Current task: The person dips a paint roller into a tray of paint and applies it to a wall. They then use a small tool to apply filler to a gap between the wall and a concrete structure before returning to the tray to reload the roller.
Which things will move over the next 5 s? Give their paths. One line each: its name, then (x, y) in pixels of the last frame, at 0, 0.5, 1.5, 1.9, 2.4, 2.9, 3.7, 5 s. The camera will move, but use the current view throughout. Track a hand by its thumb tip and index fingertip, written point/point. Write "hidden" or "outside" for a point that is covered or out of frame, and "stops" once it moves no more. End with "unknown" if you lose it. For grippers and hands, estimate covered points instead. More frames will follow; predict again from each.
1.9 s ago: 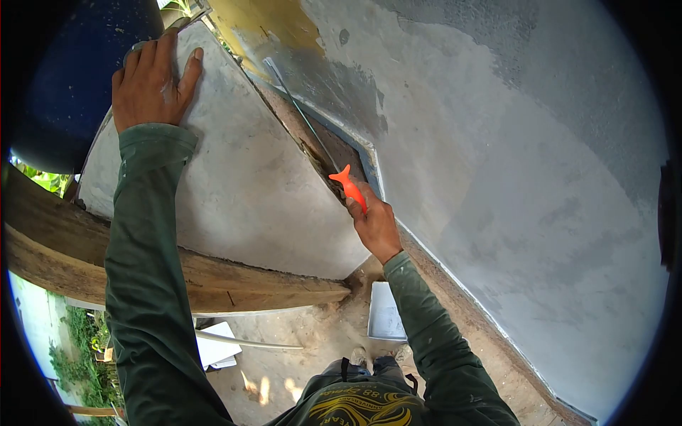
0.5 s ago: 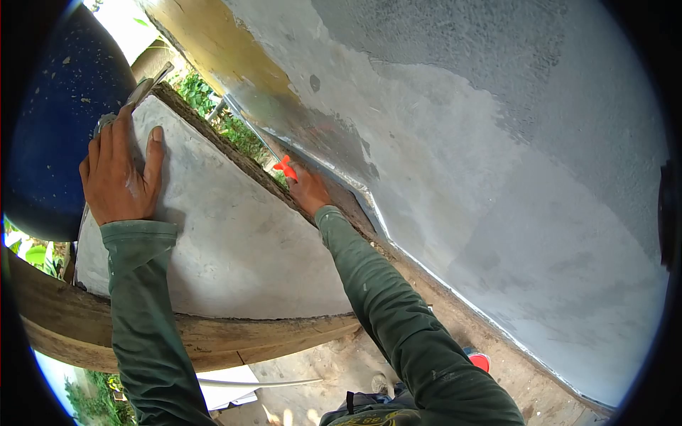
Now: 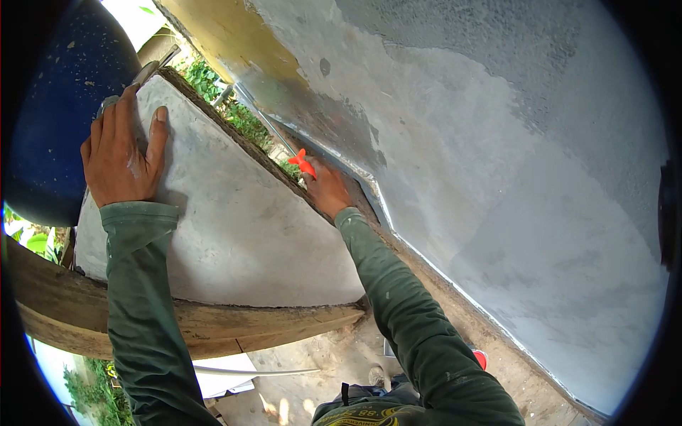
long paint roller with orange handle: (278, 135) (317, 175) (410, 289) (436, 314) (450, 339) (476, 335) (429, 322) (442, 323)
left hand: (157, 110)/(131, 85) (158, 111)/(132, 85) (157, 109)/(133, 82) (154, 109)/(128, 81) (152, 120)/(121, 97) stops
right hand: (305, 175)/(309, 160) (356, 235)/(359, 210) (452, 377)/(461, 354) (471, 412)/(482, 389) outside outside outside/(481, 406) outside/(483, 421)

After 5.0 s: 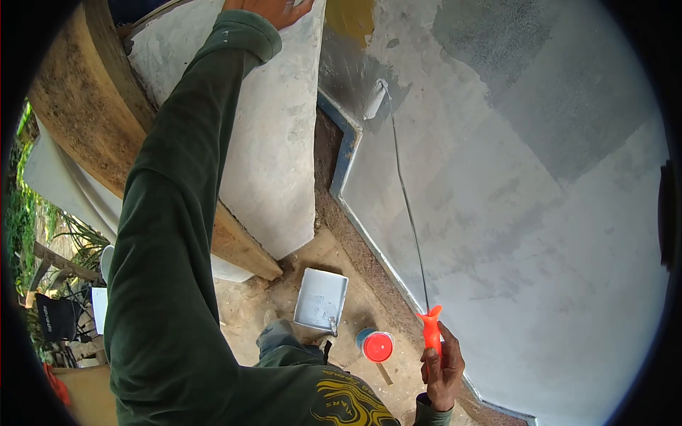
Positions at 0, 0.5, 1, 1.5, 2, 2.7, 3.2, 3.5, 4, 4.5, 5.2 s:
long paint roller with orange handle: (411, 222) (415, 189) (388, 149) (420, 190) (386, 143) (357, 95) (380, 111) (376, 103) (366, 95) (376, 105) (428, 178)
right hand: (431, 348)/(440, 326) (436, 322)/(444, 299) (417, 257)/(424, 236) (446, 315)/(454, 294) (415, 246)/(421, 228) (379, 172)/(387, 153) (395, 188)/(402, 168) (390, 177)/(398, 157) (380, 162)/(388, 145) (394, 180)/(402, 161) (451, 275)/(457, 253)

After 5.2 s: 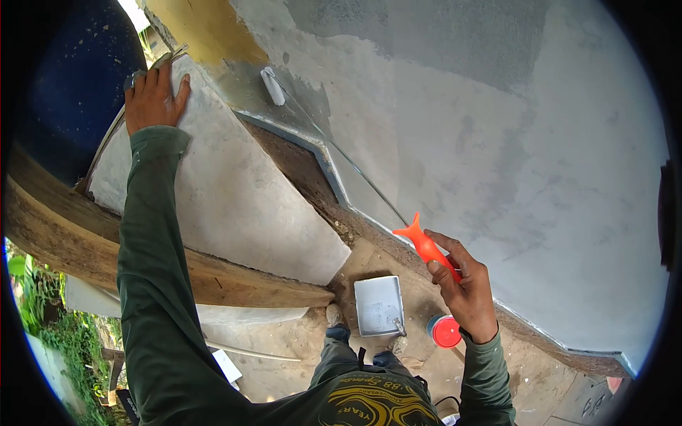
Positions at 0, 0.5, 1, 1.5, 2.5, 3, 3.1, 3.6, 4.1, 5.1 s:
long paint roller with orange handle: (360, 173) (404, 202) (391, 198) (331, 158) (258, 103) (239, 91) (236, 90) (224, 87) (246, 94) (319, 145)
right hand: (431, 262)/(432, 233) (478, 315)/(481, 285) (467, 310)/(468, 288) (392, 235)/(394, 207) (291, 144)/(292, 129) (264, 122)/(266, 112) (259, 119)/(263, 110) (242, 109)/(247, 100) (273, 131)/(277, 119) (379, 216)/(378, 193)

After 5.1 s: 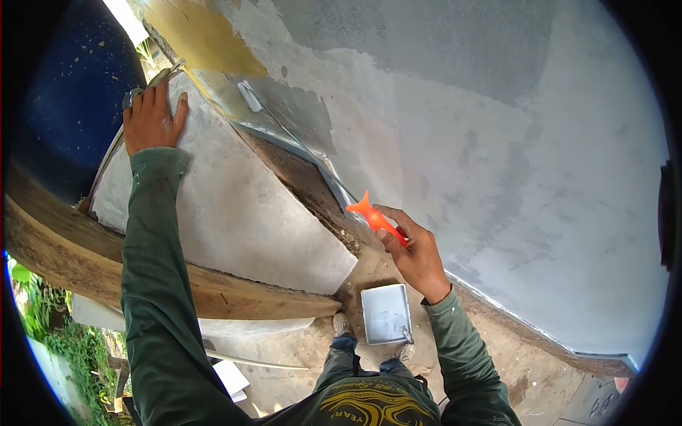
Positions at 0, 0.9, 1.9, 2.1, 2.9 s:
long paint roller with orange handle: (320, 163) (404, 219) (313, 186) (344, 198) (294, 187)
right hand: (383, 234)/(381, 210) (483, 338)/(486, 312) (374, 275)/(383, 249) (410, 308)/(421, 280) (341, 248)/(344, 225)

